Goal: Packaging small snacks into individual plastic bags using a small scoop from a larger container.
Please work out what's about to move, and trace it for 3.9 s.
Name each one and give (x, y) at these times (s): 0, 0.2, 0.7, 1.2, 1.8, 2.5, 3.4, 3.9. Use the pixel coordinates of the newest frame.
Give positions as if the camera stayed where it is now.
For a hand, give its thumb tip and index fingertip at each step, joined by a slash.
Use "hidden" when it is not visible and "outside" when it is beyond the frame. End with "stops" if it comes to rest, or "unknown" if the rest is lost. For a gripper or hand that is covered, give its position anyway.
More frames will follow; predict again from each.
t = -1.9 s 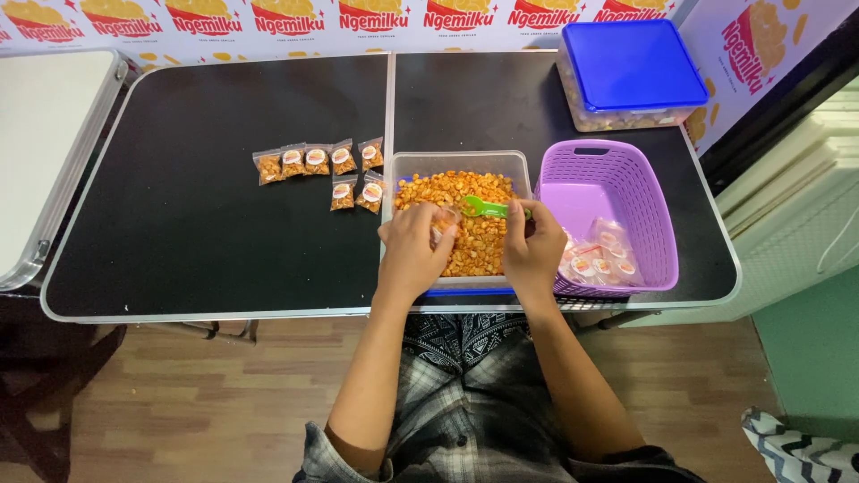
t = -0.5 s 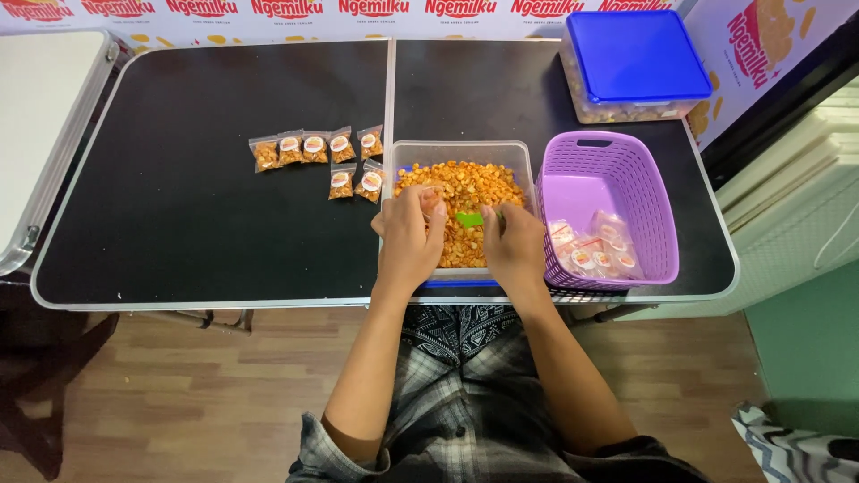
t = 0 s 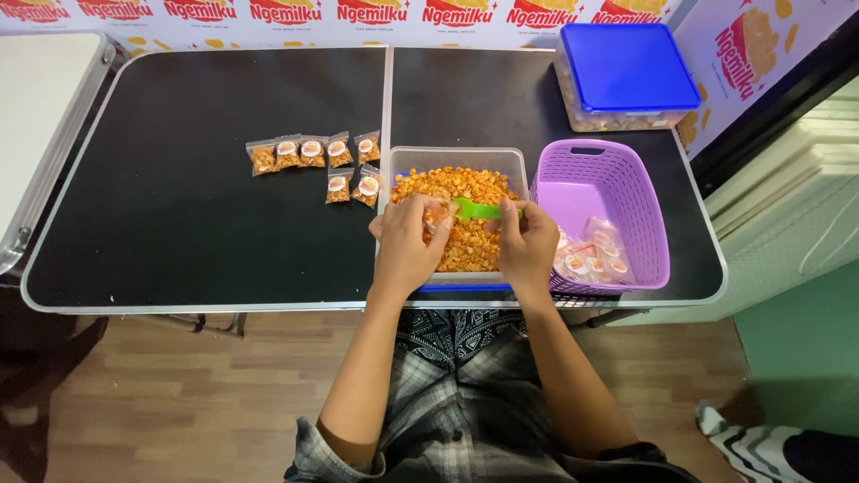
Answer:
green plastic scoop: (479, 211) (480, 200) (466, 191) (467, 224) (490, 193) (459, 202) (483, 211) (459, 206)
right hand: (505, 199)/(490, 218) (509, 189)/(494, 208) (488, 185)/(482, 189) (479, 216)/(483, 228) (517, 185)/(516, 192) (482, 204)/(476, 206) (499, 204)/(506, 215) (477, 200)/(477, 207)

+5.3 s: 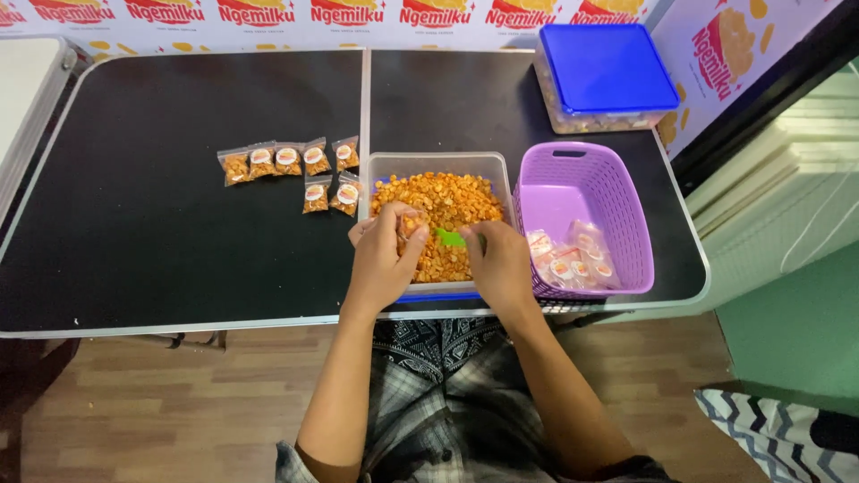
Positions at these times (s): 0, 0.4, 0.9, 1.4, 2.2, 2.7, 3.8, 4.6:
green plastic scoop: (454, 239) (472, 220) (440, 223) (452, 233) (450, 241) (464, 224) (453, 221) (447, 238)
left hand: (426, 229)/(414, 220) (431, 240)/(419, 225) (435, 243)/(419, 229) (430, 239)/(417, 224) (433, 238)/(420, 225) (431, 237)/(419, 225) (435, 236)/(429, 213) (437, 247)/(421, 226)
right hand: (461, 230)/(468, 242) (494, 211)/(493, 221) (456, 230)/(461, 232) (466, 229)/(473, 233) (462, 234)/(462, 248) (482, 224)/(484, 234) (469, 235)/(475, 233) (445, 224)/(452, 218)

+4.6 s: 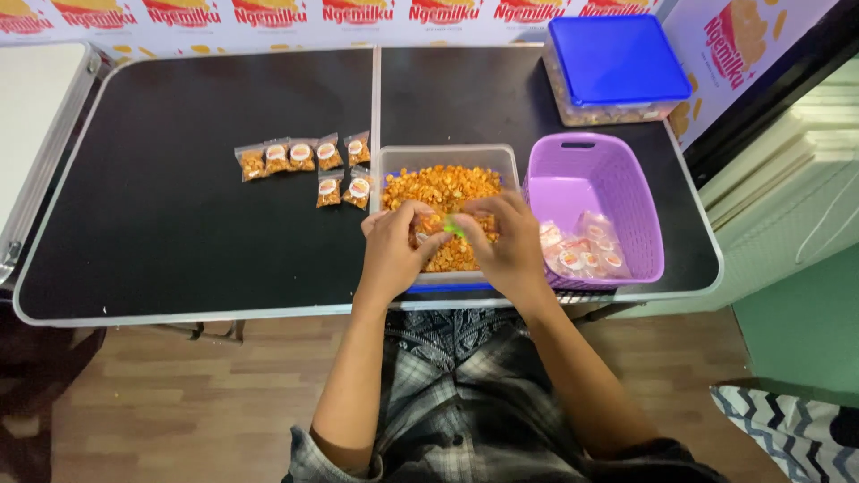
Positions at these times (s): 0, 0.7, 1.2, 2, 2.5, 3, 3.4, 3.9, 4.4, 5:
green plastic scoop: (456, 228) (472, 237) (473, 237) (475, 238) (465, 235) stops
small clear zip bag with round label: (428, 229) (436, 238) (435, 245) (434, 233) (431, 233) (428, 237) (435, 238) (433, 245) stops
left hand: (446, 237)/(431, 217) (431, 220)/(438, 227) (437, 219)/(431, 244) (434, 226)/(441, 217) (436, 238)/(437, 232) (436, 236)/(435, 232) (436, 228)/(437, 229) (436, 227)/(434, 234) stops
right hand: (454, 214)/(461, 208) (436, 221)/(436, 216) (437, 232)/(438, 227) (452, 238)/(440, 212) (454, 243)/(442, 213) (463, 234)/(443, 207) (448, 227)/(450, 227) (465, 211)/(478, 242) (450, 229)/(445, 229) (444, 230)/(443, 232)

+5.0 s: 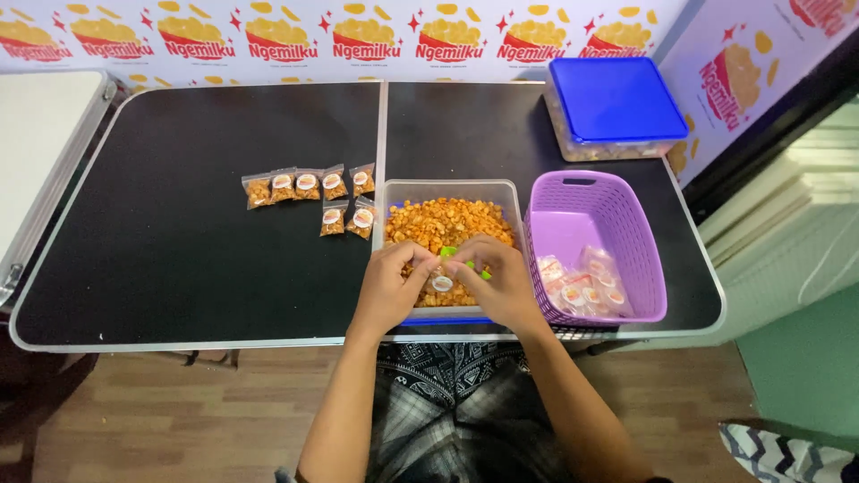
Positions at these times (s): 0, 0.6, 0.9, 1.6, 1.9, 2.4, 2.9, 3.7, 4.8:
small clear zip bag with round label: (442, 279) (454, 259) (455, 265) (276, 209) (283, 215) (311, 217) stops
small clear zip bag with round label: hidden hidden hidden hidden hidden hidden hidden (577, 276) (485, 290)
left hand: (438, 257)/(436, 269) (440, 251)/(441, 240) (441, 251)/(443, 260) (292, 198)/(298, 203) (295, 205)/(298, 209) (368, 250)/(360, 244) (359, 297)/(367, 297) (352, 294)/(367, 300) (483, 289)/(475, 286)
right hand: (447, 263)/(445, 265) (457, 245)/(464, 248) (459, 242)/(463, 249) (446, 263)/(447, 263) (448, 269)/(448, 269) (452, 280)/(452, 279) (581, 289)/(580, 267) (572, 269)/(574, 270) (494, 291)/(498, 278)

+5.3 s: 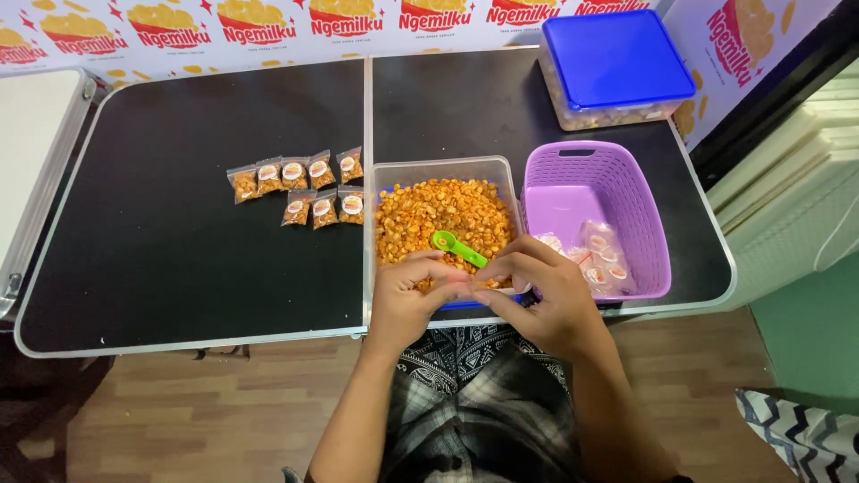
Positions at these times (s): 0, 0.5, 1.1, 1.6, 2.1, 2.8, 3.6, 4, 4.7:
small clear zip bag with round label: (470, 282) (478, 290) (454, 261) (455, 260) (422, 253) (420, 247) (412, 243) stops
left hand: (477, 285)/(468, 274) (472, 298)/(477, 278) (468, 289)/(449, 234) (470, 268)/(451, 248) (440, 247)/(429, 233) (444, 248)/(429, 239) (437, 245)/(425, 232) (434, 245)/(414, 246) (437, 245)/(422, 242)
right hand: (475, 292)/(475, 278) (473, 309)/(466, 298) (491, 285)/(457, 262) (477, 280)/(452, 254) (471, 262)/(477, 253) (485, 233)/(490, 234) (471, 248)/(466, 248) (483, 247)/(475, 247) (479, 257)/(475, 265)

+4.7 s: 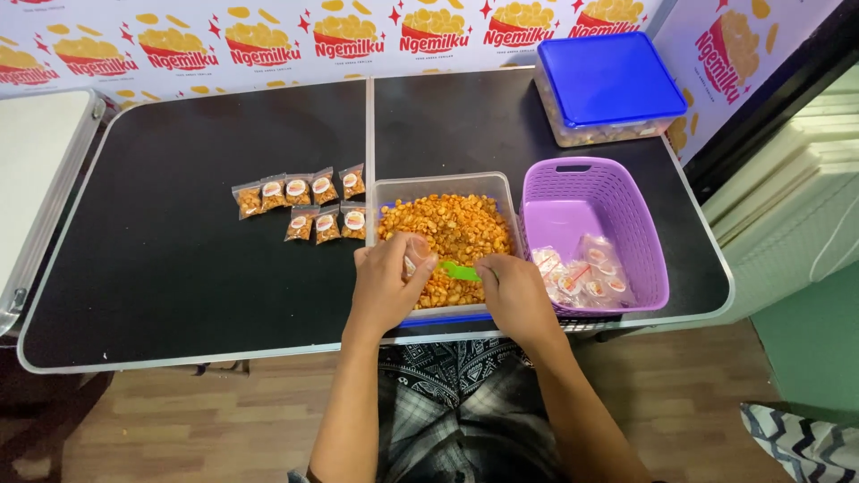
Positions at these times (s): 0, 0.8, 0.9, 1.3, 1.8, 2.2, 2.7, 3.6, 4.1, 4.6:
green plastic scoop: (462, 272) (467, 261) (470, 254) (451, 255) (463, 264) (473, 249) (452, 254) stops
left hand: (439, 257)/(424, 255) (430, 260)/(424, 233) (430, 261)/(423, 232) (429, 259)/(423, 229) (434, 261)/(422, 229) (436, 264)/(423, 247) (441, 265)/(424, 254) (428, 260)/(433, 236) (431, 257)/(422, 238) (433, 260)/(425, 244)
right hand: (480, 269)/(476, 277) (480, 256)/(484, 259) (483, 252)/(488, 252) (468, 256)/(465, 258) (481, 262)/(478, 268) (499, 247)/(493, 246) (476, 252)/(473, 256) (477, 255)/(480, 257) (476, 253)/(475, 262) (481, 248)/(479, 273)

